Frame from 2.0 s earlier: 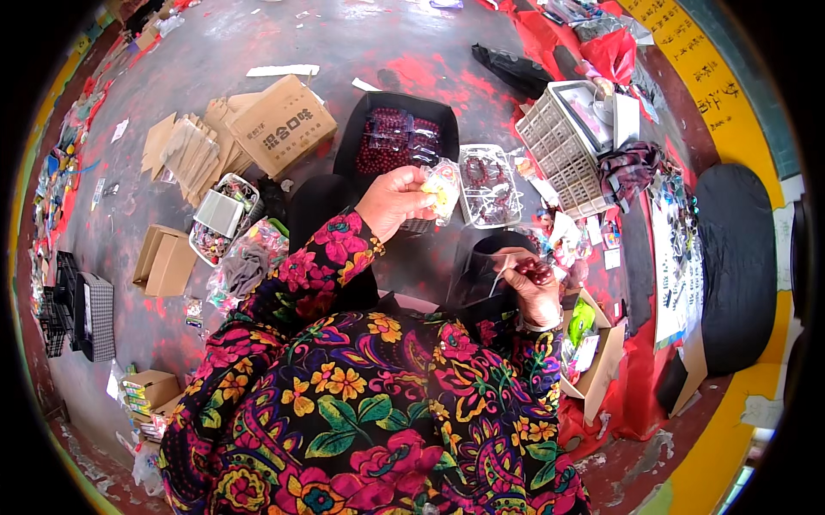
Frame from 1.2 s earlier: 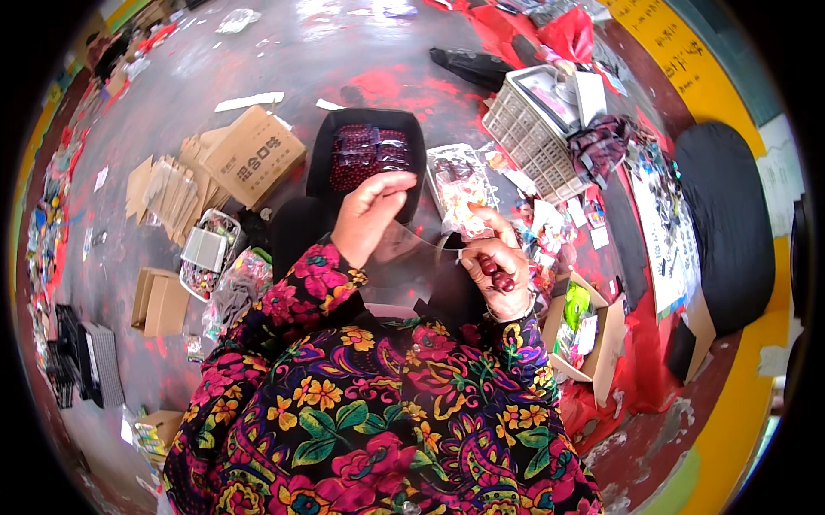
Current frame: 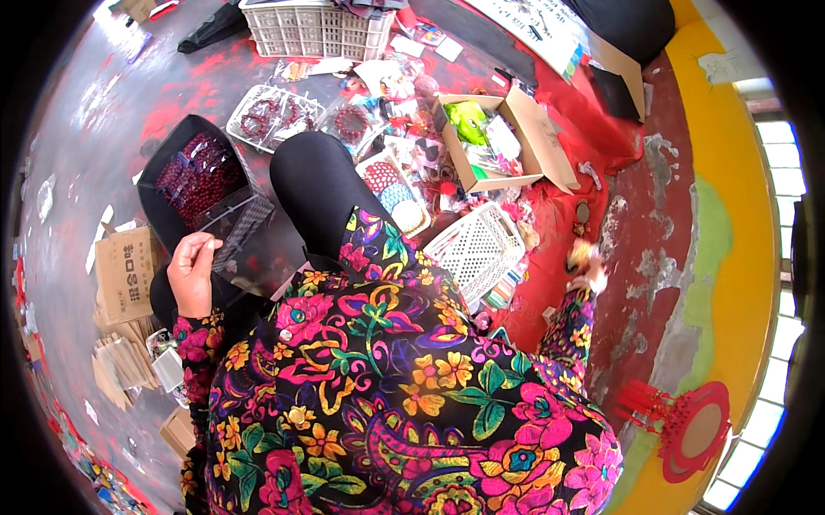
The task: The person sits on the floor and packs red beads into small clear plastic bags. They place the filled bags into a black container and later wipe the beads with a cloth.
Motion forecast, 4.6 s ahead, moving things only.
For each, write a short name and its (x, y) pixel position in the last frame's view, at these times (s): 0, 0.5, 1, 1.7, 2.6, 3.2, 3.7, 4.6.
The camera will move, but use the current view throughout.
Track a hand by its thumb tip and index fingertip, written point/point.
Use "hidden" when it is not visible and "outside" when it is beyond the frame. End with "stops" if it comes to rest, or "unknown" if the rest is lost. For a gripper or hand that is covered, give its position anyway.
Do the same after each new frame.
clear plastic bag: (249, 251) (254, 246) (208, 230) (163, 229) (187, 220) (175, 214) (203, 198) (212, 215)
red bead bracelet: hidden hidden (531, 179) (222, 129) (228, 143) (239, 121) (229, 136) (225, 169)
small packet with yellow and pink contents: (580, 255) (541, 246) hidden hidden hidden hidden hidden hidden
left hand: (208, 243)/(209, 235) (210, 237)/(211, 230) (177, 254)/(175, 243) (148, 248)/(160, 238) (219, 272)/(216, 242) (172, 259)/(178, 278) (159, 201)/(165, 192) (193, 207)/(198, 213)
right hand: (590, 257)/(592, 259) (551, 248)/(555, 250) (523, 167)/(525, 170) (203, 129)/(211, 130) (216, 130)/(209, 151) (221, 136)/(224, 124) (214, 161)/(215, 156) (221, 188)/(215, 184)

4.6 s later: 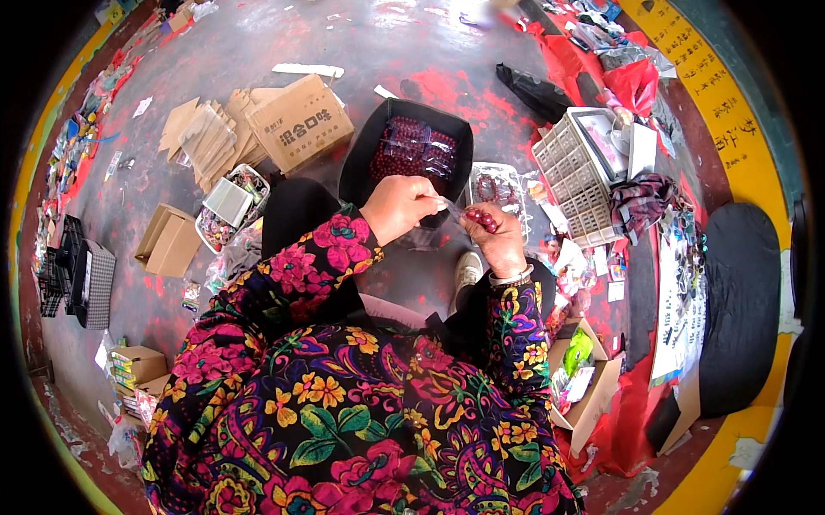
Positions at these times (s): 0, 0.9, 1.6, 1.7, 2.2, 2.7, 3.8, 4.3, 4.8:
clear plastic bag: (438, 225) (441, 224) (442, 228) (444, 232) (441, 240) (442, 238) (434, 247) (443, 257) (439, 252)
red bead bracelet: (482, 219) (487, 217) (482, 223) (474, 225) (461, 228) (472, 221) (448, 241) (447, 251) (441, 248)
left hand: (441, 206)/(434, 210) (431, 204)/(433, 204) (443, 225)/(439, 218) (435, 223)/(436, 216) (420, 219)/(428, 211) (422, 219)/(432, 214) (429, 229)/(422, 232) (437, 245)/(434, 246) (432, 234)/(433, 233)
right hand: (464, 221)/(465, 215) (466, 220)/(467, 217) (459, 222)/(463, 220) (456, 224)/(457, 221) (451, 231)/(449, 220) (457, 221)/(456, 218) (454, 257)/(459, 243) (452, 259)/(466, 240) (453, 245)/(457, 223)

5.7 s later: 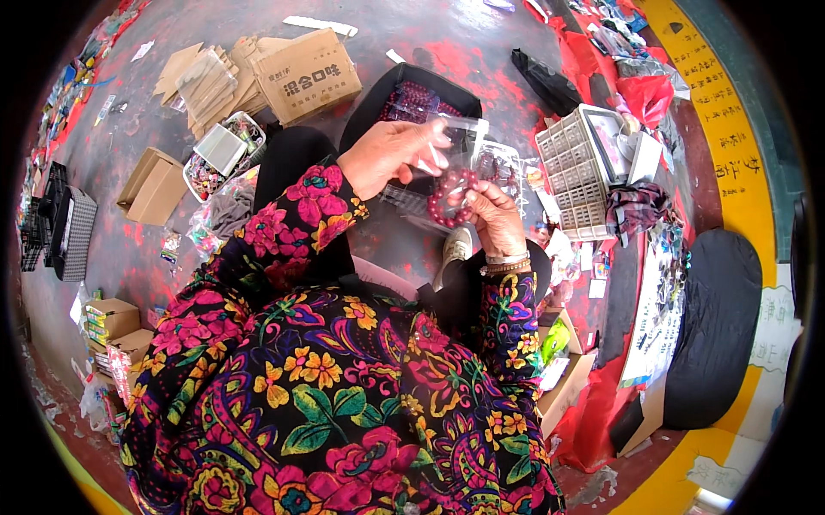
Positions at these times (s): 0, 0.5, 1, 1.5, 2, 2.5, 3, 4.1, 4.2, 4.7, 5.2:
clear plastic bag: (447, 178) (446, 186) (439, 166) (431, 164) (427, 167) (420, 151) (421, 152) (435, 159) (437, 161) (503, 173) (529, 178)
red bead bracelet: (454, 198) (451, 192) (434, 180) (438, 184) (432, 179) (420, 161) (430, 162) (441, 164) (439, 164) (499, 176) (530, 178)
left hand: (436, 130)/(443, 146) (436, 178)/(451, 184) (430, 165)/(446, 166) (429, 182)/(441, 166) (421, 161)/(441, 160) (411, 138)/(422, 138) (410, 141)/(428, 139) (408, 149)/(425, 140) (402, 143)/(423, 139) (403, 164)/(426, 182) (417, 198)/(426, 205)
right hand: (472, 193)/(466, 184) (472, 186)/(459, 185) (469, 189)/(468, 186) (470, 186)/(467, 187) (461, 197)/(460, 194) (452, 193)/(448, 186) (448, 197)/(450, 188) (469, 192)/(466, 190) (468, 192)/(467, 190) (513, 168)/(510, 181) (541, 163)/(546, 172)

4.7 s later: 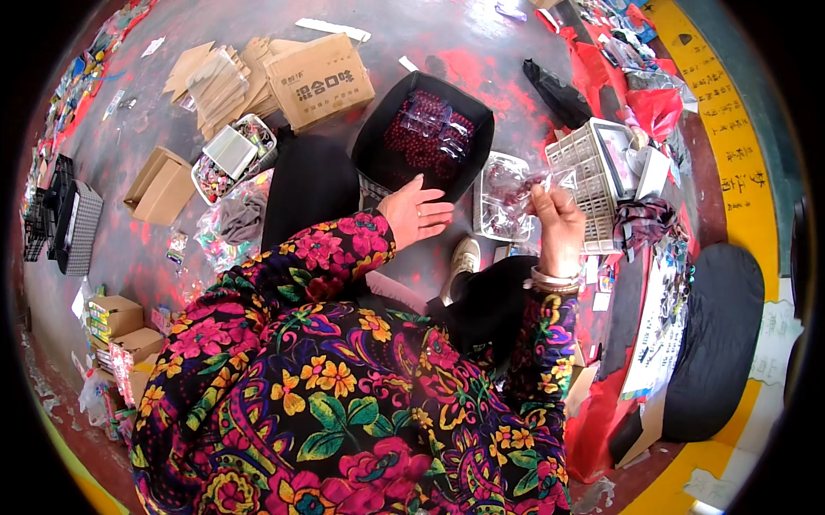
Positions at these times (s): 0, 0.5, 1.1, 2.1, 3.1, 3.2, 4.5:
clear plastic bag: (522, 193) (545, 198) (515, 171) (443, 191) (442, 228) (444, 228) (462, 194)
red bead bracelet: (518, 196) (546, 198) (514, 167) (446, 191) (449, 230) (450, 230) (461, 201)
left hand: (422, 177)/(443, 196) (433, 211)/(441, 218) (463, 210)/(477, 231) (433, 180)/(455, 184) (438, 203)/(452, 218) (438, 201)/(452, 216) (452, 173)/(462, 171)
right hand: (532, 189)/(528, 201) (558, 183)/(562, 192) (539, 159)/(530, 169) (487, 216)/(471, 207) (470, 216)/(462, 205) (472, 216)/(464, 205) (507, 217)/(516, 207)

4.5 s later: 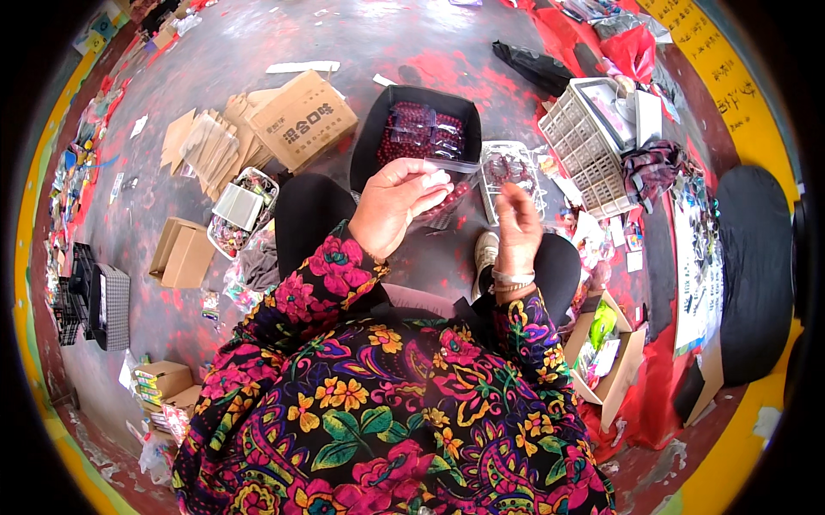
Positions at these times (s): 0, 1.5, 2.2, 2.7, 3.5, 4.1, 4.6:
clear plastic bag: (441, 193) (461, 216) (450, 205) (429, 177) (424, 161) (439, 161) (424, 157)
red bead bracelet: (442, 200) hidden (452, 215) (424, 187) (416, 176) stops
left hand: (425, 176)/(434, 171) (445, 206)/(457, 200) (426, 189)/(434, 186) (391, 164)/(405, 157) (397, 153)/(406, 147) (405, 159)/(417, 154) (402, 155)/(410, 151)
right hand: (498, 201)/(505, 189) (482, 199)/(487, 199) (582, 192)/(580, 191) (542, 195)/(537, 195) (489, 220)/(488, 221) (468, 220)/(462, 223) (479, 219)/(477, 215)

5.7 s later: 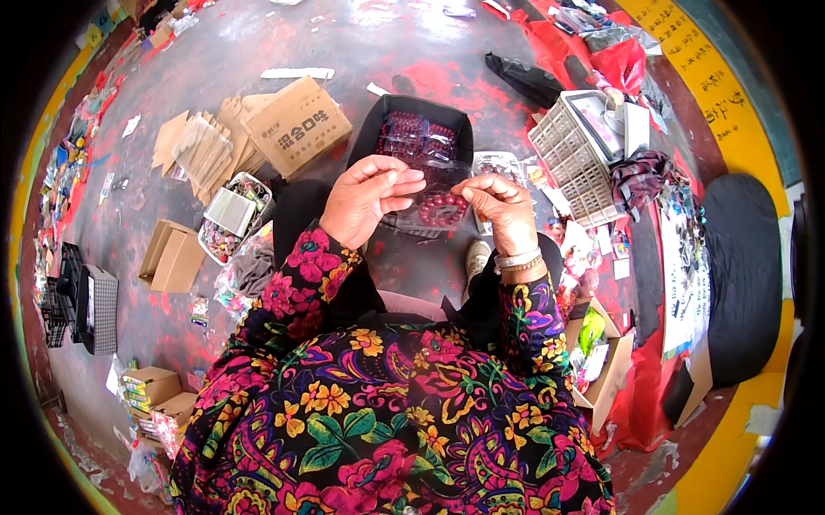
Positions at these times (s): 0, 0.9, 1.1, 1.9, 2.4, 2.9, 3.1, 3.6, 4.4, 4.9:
clear plastic bag: (432, 200) (444, 207) (436, 200) (436, 206) (434, 208) (425, 209) (427, 209) (435, 211) (439, 209) (442, 223)
red bead bracelet: (442, 210) (447, 226) (441, 220) (440, 228) (442, 226) (430, 228) (426, 229) (437, 232) (445, 227) (444, 242)
left hand: (391, 175)/(402, 161) (430, 217)/(436, 203) (426, 213)/(430, 199) (431, 216)/(435, 199) (420, 206)/(436, 196) (404, 185)/(418, 186) (402, 180)/(417, 181) (414, 191)/(435, 192) (411, 180)/(429, 166) (401, 178)/(428, 168)
right hand: (466, 191)/(465, 186) (484, 180)/(482, 178) (479, 180)/(476, 174) (464, 194)/(466, 189) (468, 197)/(464, 193) (461, 205)/(455, 203) (467, 207)/(459, 202) (489, 191)/(483, 178) (501, 194)/(493, 183) (509, 197)/(499, 190)

